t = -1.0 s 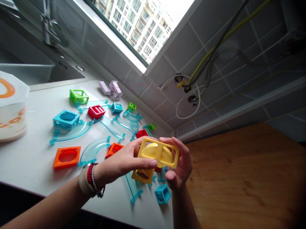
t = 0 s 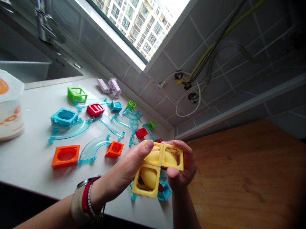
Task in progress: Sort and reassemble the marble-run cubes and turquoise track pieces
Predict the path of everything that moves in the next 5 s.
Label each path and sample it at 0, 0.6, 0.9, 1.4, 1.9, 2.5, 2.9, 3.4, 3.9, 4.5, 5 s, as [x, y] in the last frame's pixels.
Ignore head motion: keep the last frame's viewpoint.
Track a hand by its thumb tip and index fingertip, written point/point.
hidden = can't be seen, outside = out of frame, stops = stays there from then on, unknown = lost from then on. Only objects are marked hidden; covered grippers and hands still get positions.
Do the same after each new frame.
yellow three-cube assembly: [156, 165] [159, 161] [156, 161] [148, 145] [149, 140] [148, 140] [147, 137] [146, 137] [147, 138] [145, 136] [146, 139]
yellow cube: [162, 162] [162, 162] [162, 162] [162, 162] [162, 162] [174, 157] [173, 153] [169, 150] [167, 150] [161, 153] [159, 153]
left hand: [157, 139]/[168, 149] [166, 143]/[171, 155] [164, 147]/[170, 155] [153, 133]/[162, 135] [154, 134]/[160, 132] [152, 134]/[158, 132] [151, 131]/[155, 128] [151, 130]/[155, 128] [151, 132]/[155, 129] [149, 131]/[153, 128] [151, 134]/[152, 130]
right hand: [170, 175]/[175, 143] [165, 184]/[180, 144] [163, 184]/[175, 145] [194, 163]/[191, 132] [160, 166]/[164, 150] [174, 156]/[175, 153] [173, 157]/[174, 147] [160, 159]/[169, 153] [157, 159]/[167, 156] [154, 163]/[162, 157] [155, 162]/[165, 152]

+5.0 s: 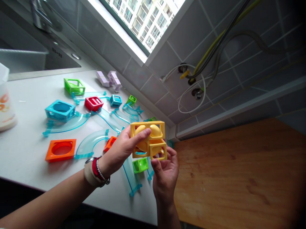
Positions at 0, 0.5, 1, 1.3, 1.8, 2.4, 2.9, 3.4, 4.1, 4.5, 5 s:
yellow three-cube assembly: [146, 135] [147, 137] [147, 139] [146, 139] [145, 144] [146, 151] [150, 158] [150, 165] [148, 168] [147, 169] [149, 159]
yellow cube: [158, 151] [160, 149] [159, 151] [157, 152] [155, 158] [153, 168] [160, 178] [159, 189] [154, 191] [152, 192] [145, 185]
left hand: [151, 129]/[152, 126] [155, 143]/[155, 129] [152, 135]/[154, 128] [151, 130]/[151, 129] [153, 135]/[152, 135] [156, 144]/[155, 140] [135, 134]/[152, 128] [149, 144]/[156, 135] [140, 141]/[154, 143] [137, 138]/[152, 140] [143, 139]/[152, 133]
right hand: [155, 159]/[165, 149] [154, 154]/[168, 138] [152, 159]/[167, 141] [149, 160]/[165, 143] [166, 171]/[168, 147] [166, 178]/[168, 155] [191, 156]/[167, 145] [175, 161]/[165, 151] [168, 164]/[163, 154] [165, 165]/[164, 153] [171, 155]/[170, 150]

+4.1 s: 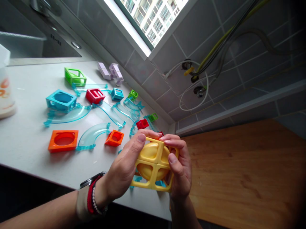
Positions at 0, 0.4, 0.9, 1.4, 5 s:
yellow three-cube assembly: [152, 160] [152, 161] [154, 151] [155, 144] [164, 114]
yellow cube: [164, 178] [164, 178] [162, 168] [161, 164] [167, 119]
left hand: [145, 134]/[158, 137] [143, 131]/[156, 134] [148, 132]/[155, 127] [158, 157]/[156, 132] [168, 114]/[169, 111]
right hand: [172, 157]/[167, 148] [169, 158]/[168, 146] [174, 148]/[175, 144] [167, 149]/[175, 131] unknown

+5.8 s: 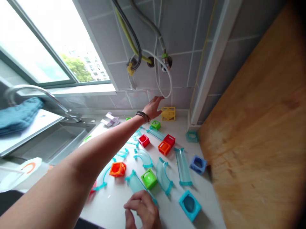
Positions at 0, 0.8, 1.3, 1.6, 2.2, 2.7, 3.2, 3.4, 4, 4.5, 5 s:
green cube: [128, 119] [128, 119] [128, 119] [128, 119] [128, 119] [128, 119] [128, 119] [128, 119] [128, 119] [128, 123] [122, 116]
left hand: [161, 114]/[165, 100] [35, 214]/[30, 204] [79, 200]/[80, 183] [68, 210]/[67, 195] [83, 205]/[72, 189] [52, 214]/[45, 194] [147, 207]/[149, 192] [145, 209]/[147, 190] outside/[111, 228] [79, 228]/[100, 201] [90, 219]/[107, 195]

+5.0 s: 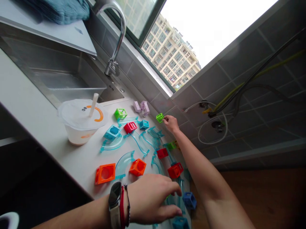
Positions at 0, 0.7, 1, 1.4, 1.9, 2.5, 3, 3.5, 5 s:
green cube: [160, 118] [115, 108] [108, 109] [110, 111] [131, 106] [155, 113] [180, 137] [180, 146] [175, 156]
green cube: [120, 114] [120, 114] [120, 114] [120, 114] [124, 109] [145, 116] [162, 138] [159, 145] [158, 151]
left hand: [183, 218]/[181, 200] [180, 228]/[181, 210] outside/[176, 209] outside/[176, 212] outside/[176, 208] [181, 216]/[178, 198] [172, 160]/[168, 126] [171, 159]/[164, 127] [171, 154]/[163, 136]
right hand: [162, 119]/[162, 120] [111, 105]/[121, 109] [104, 112]/[109, 113] [107, 113]/[113, 113] [129, 102]/[135, 109] [158, 113]/[159, 119] [185, 130]/[181, 136] [194, 150]/[186, 133] [186, 174]/[196, 143]

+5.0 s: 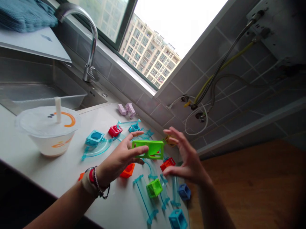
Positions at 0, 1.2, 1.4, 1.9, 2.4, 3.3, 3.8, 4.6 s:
green cube: [156, 150] [142, 153] [145, 159] [141, 156] [144, 155] [147, 165] [150, 172] [150, 174]
green cube: [141, 149] [138, 140] [142, 144] [138, 141] [141, 141] [150, 148] [154, 155] [154, 157]
green cube: hidden [161, 143] [161, 143] [163, 144] [168, 140] [172, 154] [169, 159] [169, 161]
left hand: [150, 148]/[144, 133] [141, 137]/[144, 139] [146, 141]/[147, 142] [144, 139]/[143, 136] [147, 138]/[145, 136] [157, 147]/[155, 141] [162, 161]/[158, 145] [161, 156]/[159, 149]
right hand: [166, 165]/[172, 133] [161, 145]/[161, 141] [160, 145]/[159, 140] [161, 143]/[162, 139] [169, 138]/[170, 130] [171, 153]/[177, 147] [164, 159]/[172, 152] [164, 161]/[172, 154]

